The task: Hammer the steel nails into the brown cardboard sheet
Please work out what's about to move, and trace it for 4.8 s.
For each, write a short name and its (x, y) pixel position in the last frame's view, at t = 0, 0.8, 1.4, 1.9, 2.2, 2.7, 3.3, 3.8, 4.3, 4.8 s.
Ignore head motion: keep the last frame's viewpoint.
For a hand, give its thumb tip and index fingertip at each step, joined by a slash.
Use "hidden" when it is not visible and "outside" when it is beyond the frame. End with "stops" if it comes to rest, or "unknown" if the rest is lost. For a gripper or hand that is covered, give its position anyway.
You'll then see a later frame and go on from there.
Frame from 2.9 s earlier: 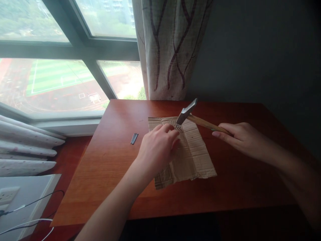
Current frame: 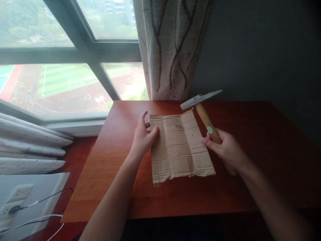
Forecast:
wooden-handled hammer: (206, 120) (205, 111) (213, 112) (211, 115) (210, 113) (213, 117) (215, 117) (218, 115) (219, 115) (257, 117)
brown cardboard sheet: (179, 146) (179, 139) (185, 139) (183, 140) (183, 142) (185, 144) (184, 145) (185, 145) (185, 150) (185, 148)
left hand: (159, 127)/(147, 112) (156, 123)/(147, 111) (168, 129)/(167, 128) unknown
right hand: (201, 139)/(210, 142) (199, 130)/(207, 132) (205, 131)/(213, 133) (205, 133)/(211, 135) (204, 133)/(210, 134) (207, 137)/(214, 139) (213, 131)/(214, 138) (214, 127)/(215, 137) (215, 126)/(218, 135) (232, 123)/(233, 137)

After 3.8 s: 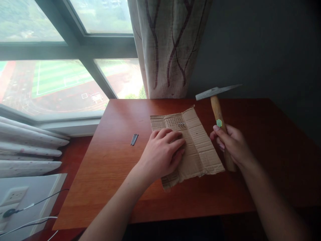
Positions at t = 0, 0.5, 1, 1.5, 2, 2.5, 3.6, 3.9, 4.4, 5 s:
wooden-handled hammer: (218, 114) (219, 114) (260, 116) (272, 118) (268, 122) (269, 121) (269, 121) (268, 121) (268, 121) (263, 122)
steel nail: hidden hidden hidden hidden (141, 140) (141, 140) (150, 145) (138, 143) (139, 139) (180, 117)
left hand: (183, 150)/(187, 144) (181, 155)/(186, 148) (154, 129)/(160, 123) (132, 138)/(131, 141) (132, 138)/(132, 140) (134, 138)/(134, 139) (147, 149)/(147, 150) (140, 144)/(140, 144) (140, 141)/(138, 142) (179, 121)/(176, 120)
right hand: (214, 126)/(214, 137) (215, 125)/(218, 135) (232, 122)/(233, 137) (240, 124)/(239, 139) (236, 127)/(237, 141) (237, 126)/(238, 141) (235, 126)/(238, 141) (236, 127)/(237, 141) (235, 126)/(237, 141) (232, 128)/(235, 140)

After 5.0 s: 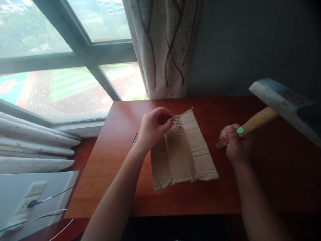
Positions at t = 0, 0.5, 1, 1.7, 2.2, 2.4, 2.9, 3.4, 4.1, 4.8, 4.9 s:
wooden-handled hammer: (259, 120) (261, 120) (259, 120) (256, 121) (251, 120) (227, 113) (204, 115) (199, 116) (195, 119) (200, 119) (201, 119)
steel nail: (172, 117) (172, 123) (173, 124) (174, 125) (174, 125) (174, 125) (174, 124) (174, 125) (173, 126) (173, 125) (172, 128)
left hand: (174, 121)/(171, 120) (172, 125)/(171, 125) (172, 125)/(172, 125) (172, 127)/(173, 127) (172, 127)/(173, 127) (172, 127)/(173, 127) (173, 127)/(175, 126) (172, 127)/(175, 127) (171, 127)/(175, 128) (170, 127)/(173, 126) (168, 128)/(171, 126)
right hand: (228, 127)/(232, 139) (228, 127)/(232, 139) (227, 127)/(231, 140) (226, 127)/(231, 139) (224, 127)/(227, 138) (218, 129)/(223, 134) (220, 128)/(241, 137) (215, 127)/(236, 136) (212, 131)/(233, 138) (214, 131)/(235, 140) (216, 132)/(237, 140)

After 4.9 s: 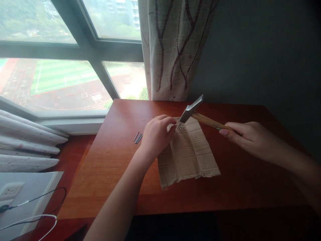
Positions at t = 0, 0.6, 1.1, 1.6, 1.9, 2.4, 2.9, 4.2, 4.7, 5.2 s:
wooden-handled hammer: (206, 120) (207, 122) (204, 124) (202, 124) (202, 123) (202, 124) (204, 125) (201, 126) (199, 126) (211, 117)
left hand: (174, 127)/(176, 126) (178, 145)/(181, 142) stops
right hand: (219, 132)/(237, 141) (219, 134)/(235, 143) (216, 136)/(233, 145) (213, 135)/(229, 144) (214, 135)/(231, 143) (213, 135)/(231, 143) (218, 136)/(233, 145) (214, 136)/(230, 145) (213, 136)/(228, 145) (217, 129)/(225, 137)

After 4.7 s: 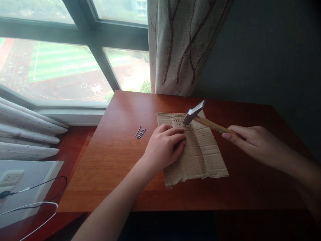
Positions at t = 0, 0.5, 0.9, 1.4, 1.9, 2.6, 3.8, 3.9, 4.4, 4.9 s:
wooden-handled hammer: (208, 124) (222, 114) (282, 105) (267, 113) (265, 114) (271, 113) stops
steel nail: hidden (139, 131) (139, 131) (139, 131) (139, 131) (139, 131) (182, 118) stops
left hand: (184, 141)/(187, 139) (183, 142)/(187, 139) (182, 140)/(186, 138) (152, 118)/(156, 114) (139, 127)/(138, 127) (140, 129)/(138, 133) (182, 121)/(181, 121) stops
right hand: (223, 135)/(238, 145) (228, 128)/(235, 137) (244, 113)/(238, 125) (238, 117)/(231, 124) (238, 117)/(234, 132) stops

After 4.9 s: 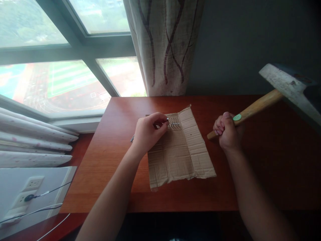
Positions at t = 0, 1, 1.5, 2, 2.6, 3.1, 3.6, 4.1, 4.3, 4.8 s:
wooden-handled hammer: (257, 106) (256, 107) (256, 107) (256, 107) (254, 107) (220, 100) (201, 115) (194, 115) (196, 113) (196, 117)
right hand: (226, 112)/(225, 128) (226, 113)/(225, 129) (225, 113)/(226, 129) (226, 113)/(226, 128) (225, 113)/(224, 129) (220, 119)/(222, 128) (214, 128)/(233, 136) (208, 128)/(231, 136) (208, 129)/(232, 136) (209, 131)/(232, 138)

